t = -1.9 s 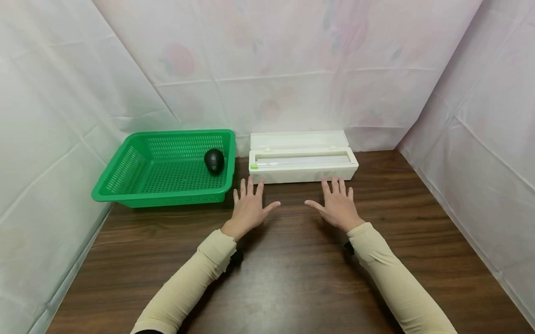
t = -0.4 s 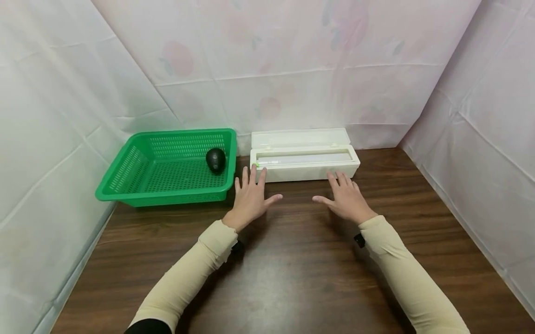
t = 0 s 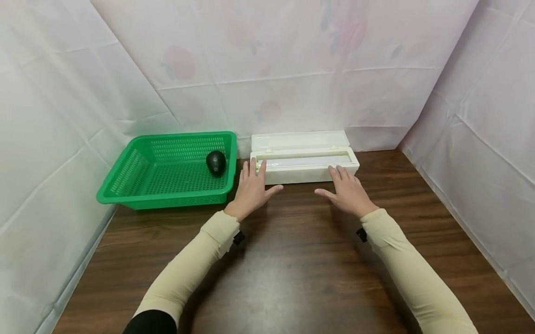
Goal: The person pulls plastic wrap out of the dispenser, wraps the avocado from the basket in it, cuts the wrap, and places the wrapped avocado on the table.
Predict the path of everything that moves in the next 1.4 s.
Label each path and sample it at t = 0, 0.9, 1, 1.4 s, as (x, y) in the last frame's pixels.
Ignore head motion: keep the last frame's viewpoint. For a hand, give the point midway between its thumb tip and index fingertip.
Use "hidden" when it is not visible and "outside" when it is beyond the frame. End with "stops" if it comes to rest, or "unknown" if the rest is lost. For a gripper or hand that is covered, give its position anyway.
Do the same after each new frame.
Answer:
left hand: (266, 173) (266, 159) stops
right hand: (316, 179) (326, 162) stops

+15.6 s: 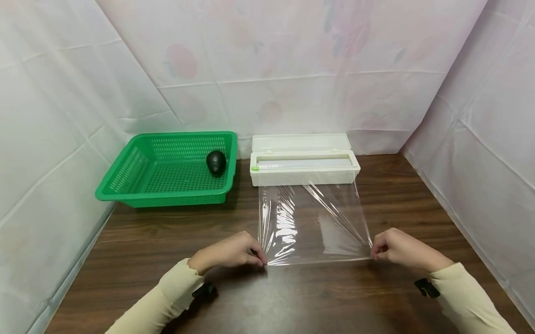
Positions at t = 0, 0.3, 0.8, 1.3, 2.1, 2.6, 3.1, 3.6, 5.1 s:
left hand: (256, 267) (257, 269) (258, 273) (258, 275) (261, 263) (260, 255) (260, 244) (255, 220) (218, 171)
right hand: (368, 261) (362, 264) (358, 267) (358, 265) (360, 260) stops

